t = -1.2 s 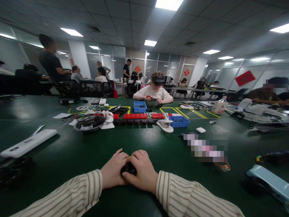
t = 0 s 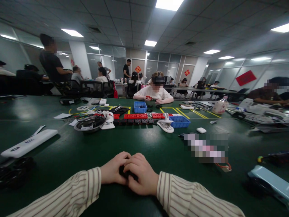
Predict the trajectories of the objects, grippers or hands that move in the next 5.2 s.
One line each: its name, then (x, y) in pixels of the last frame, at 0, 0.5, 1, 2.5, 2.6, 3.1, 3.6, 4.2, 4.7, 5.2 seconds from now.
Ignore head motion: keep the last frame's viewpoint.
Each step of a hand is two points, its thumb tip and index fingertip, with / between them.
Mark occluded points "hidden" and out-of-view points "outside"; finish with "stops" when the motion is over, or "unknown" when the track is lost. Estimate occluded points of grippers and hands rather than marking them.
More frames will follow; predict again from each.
left hand: (127, 182)/(133, 171) (131, 184)/(132, 165) (126, 181)/(131, 173) (130, 187)/(134, 162) (132, 187)/(133, 164) (127, 183)/(135, 167) (130, 181)/(133, 167) (131, 187)/(134, 162) (126, 182)/(131, 173) (130, 186)/(134, 160)
right hand: (130, 179)/(125, 176) (123, 180)/(127, 164) (130, 180)/(122, 179) (123, 178)/(128, 164) (122, 177)/(130, 164) (130, 180)/(122, 175) (124, 176)/(128, 165) (122, 180)/(127, 162) (130, 179)/(123, 173) (121, 180)/(128, 162)

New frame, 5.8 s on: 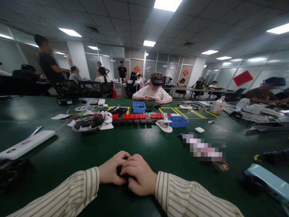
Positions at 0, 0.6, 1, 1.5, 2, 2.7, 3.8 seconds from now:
black round plastic fitting body: (122, 172) (127, 171) (124, 175) (128, 172) (124, 173) (126, 170) (127, 170)
left hand: (123, 181)/(131, 172) (129, 183)/(132, 167) (123, 183)/(133, 173) (131, 190)/(133, 162) (124, 180)/(133, 171) (131, 183)/(131, 165) (130, 181)/(131, 166)
right hand: (130, 181)/(121, 177) (122, 178)/(127, 166) (129, 180)/(121, 175) (124, 172)/(127, 161) (129, 178)/(122, 172) (121, 178)/(127, 164) (120, 179)/(126, 164)

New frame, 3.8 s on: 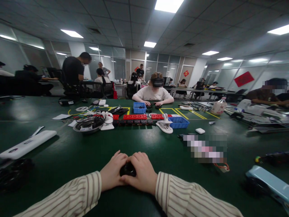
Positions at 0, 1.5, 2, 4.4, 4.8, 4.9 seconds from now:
black round plastic fitting body: (127, 171) (127, 167) (170, 201) hidden (282, 204) hidden
small black plastic ring nut: (129, 167) hidden (240, 191) stops
left hand: (130, 182)/(131, 167) (129, 180)/(133, 163) (127, 187)/(134, 155) unknown
right hand: (121, 179)/(127, 165) (141, 168)/(142, 152) (169, 210)/(164, 194) unknown

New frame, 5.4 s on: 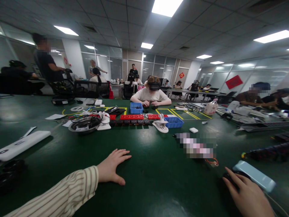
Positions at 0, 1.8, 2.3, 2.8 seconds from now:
black round plastic fitting with nut: hidden outside (48, 182) (90, 180)
right hand: (224, 178)/(225, 168) (137, 168)/(139, 172) stops

